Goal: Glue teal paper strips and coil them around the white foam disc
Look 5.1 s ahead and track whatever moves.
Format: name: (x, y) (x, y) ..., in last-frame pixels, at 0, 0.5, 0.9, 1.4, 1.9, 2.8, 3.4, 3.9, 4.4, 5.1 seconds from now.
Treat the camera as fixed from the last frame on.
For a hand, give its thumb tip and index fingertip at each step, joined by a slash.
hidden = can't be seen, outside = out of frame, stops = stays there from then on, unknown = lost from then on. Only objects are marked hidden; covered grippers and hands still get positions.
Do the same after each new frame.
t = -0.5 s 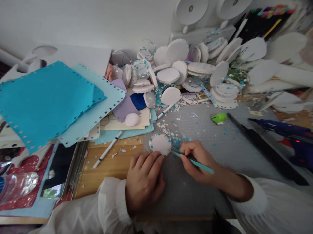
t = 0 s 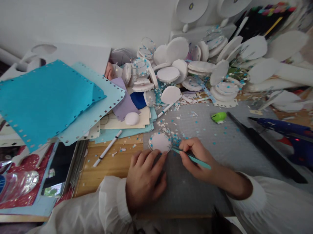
white foam disc with teal decorations: (160, 143) (160, 143) (160, 143) (161, 143) (158, 144) (159, 149) (149, 148) stops
teal tweezers: (192, 158) (191, 158) (191, 158) (203, 153) (192, 156) (201, 153) (208, 144) (211, 145) (208, 144) (204, 150)
left hand: (164, 172)/(168, 153) (164, 171)/(168, 154) (163, 170)/(167, 153) (161, 168)/(164, 156) (170, 179)/(167, 179) (162, 159)/(158, 133) (154, 159)/(150, 137) (158, 174)/(146, 139) (194, 222)/(167, 216) (189, 209)/(160, 204)
right hand: (181, 154)/(184, 153) (181, 154)/(185, 153) (181, 153)/(185, 152) (193, 146)/(198, 149) (182, 152)/(183, 151) (193, 149)/(194, 152) (202, 137)/(204, 142) (199, 139)/(201, 142) (193, 139)/(195, 137) (191, 148)/(193, 150)

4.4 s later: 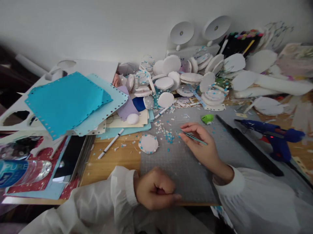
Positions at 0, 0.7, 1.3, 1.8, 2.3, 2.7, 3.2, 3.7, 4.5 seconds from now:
teal tweezers: (194, 138) (190, 143) (191, 142) (189, 144) (192, 141) (188, 142) (186, 146) (186, 146) (188, 140)
tiny pale blue paper cutout: hidden hidden hidden hidden hidden (168, 148) (167, 156) (166, 155) (168, 147)
left hand: (179, 200)/(157, 194) (175, 189)/(152, 185) (177, 193)/(155, 188) (177, 195)/(156, 190) (178, 186)/(156, 186) (171, 160)/(177, 164) (169, 158)/(177, 167) (170, 157)/(174, 170) (172, 158)/(179, 168)
right hand: (182, 134)/(184, 133) (181, 143)/(181, 143) (182, 142)/(183, 143) (180, 143)/(181, 143) (182, 140)/(185, 142) (184, 141)/(189, 144) (182, 147)/(186, 149) (182, 147)/(186, 149) (185, 140)/(189, 143)

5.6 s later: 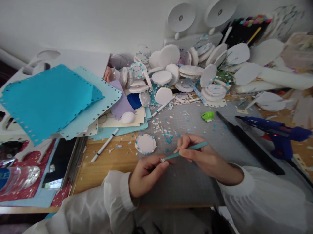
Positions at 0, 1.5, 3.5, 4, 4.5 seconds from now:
teal tweezers: (186, 151) (183, 150) (164, 195) stops
left hand: (167, 163)/(175, 165) (168, 163)/(175, 171) (170, 180)/(166, 192) (171, 180)/(167, 192) (170, 178)/(167, 191)

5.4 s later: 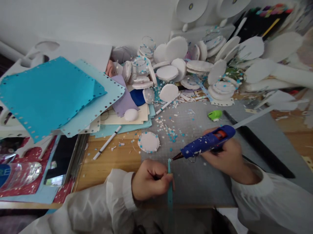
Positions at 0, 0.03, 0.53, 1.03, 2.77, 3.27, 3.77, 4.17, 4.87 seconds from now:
teal tweezers: (170, 186) (170, 186) (170, 186) (170, 187) (173, 227) (195, 223) (183, 176) (184, 138) (179, 142)
blue hot glue gun: (208, 142) (208, 141) (207, 142) (207, 142) (285, 131) stops
tiny pale blue paper cutout: (170, 160) (170, 160) (169, 160) (169, 160) hidden hidden hidden (161, 147) (157, 147)
left hand: (177, 176)/(172, 194) (177, 176)/(172, 194) (178, 176)/(171, 195) (178, 176)/(171, 194) (180, 206)/(173, 208) (187, 184)/(181, 212) (176, 170)/(178, 202) (163, 179)/(168, 169) (152, 163)/(157, 153)
right hand: (199, 143)/(201, 139) (199, 143)/(201, 139) (199, 144)/(200, 140) (199, 144)/(200, 139) (305, 159)/outside (213, 217)/(198, 210) (197, 187)/(185, 190) (176, 139)/(179, 139) (171, 143)/(176, 142)

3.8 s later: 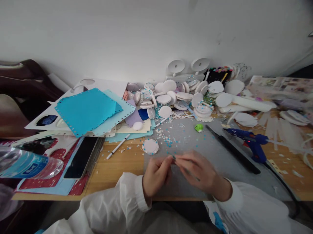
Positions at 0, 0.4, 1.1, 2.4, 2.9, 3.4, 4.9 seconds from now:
teal tweezers: (174, 159) (175, 138) (173, 143) (174, 146) (175, 144) (174, 143) (173, 143)
left hand: (169, 156)/(171, 181) (162, 171)/(165, 164) (153, 159)/(158, 152) (152, 157)/(159, 151) stops
right hand: (182, 165)/(174, 164) (170, 139)/(172, 140) (168, 144)/(171, 143) (170, 148)/(171, 146) (170, 147)/(172, 145) (169, 145)/(171, 143) (169, 144)/(171, 143)

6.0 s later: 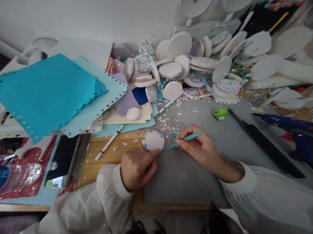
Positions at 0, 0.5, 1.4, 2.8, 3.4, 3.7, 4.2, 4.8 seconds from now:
white foam disc with teal decorations: (154, 141) (154, 141) (153, 140) (166, 160) (171, 149) (169, 153) (176, 146) (175, 146)
teal tweezers: (184, 140) (184, 139) (184, 139) (195, 167) (202, 177) (200, 186) (209, 174) (206, 174)
left hand: (154, 159)/(162, 151) (154, 159)/(161, 151) (154, 158)/(161, 147) (163, 166)/(165, 160) (157, 155)/(154, 171) (167, 174)/(165, 150) (159, 160)/(156, 162) (159, 162)/(155, 161)
right hand: (179, 141)/(182, 139) (178, 140)/(182, 138) (178, 140)/(182, 138) (179, 162)/(173, 160) (185, 160)/(177, 163) (187, 168)/(176, 169) (191, 154)/(187, 155) (190, 155)/(187, 155)

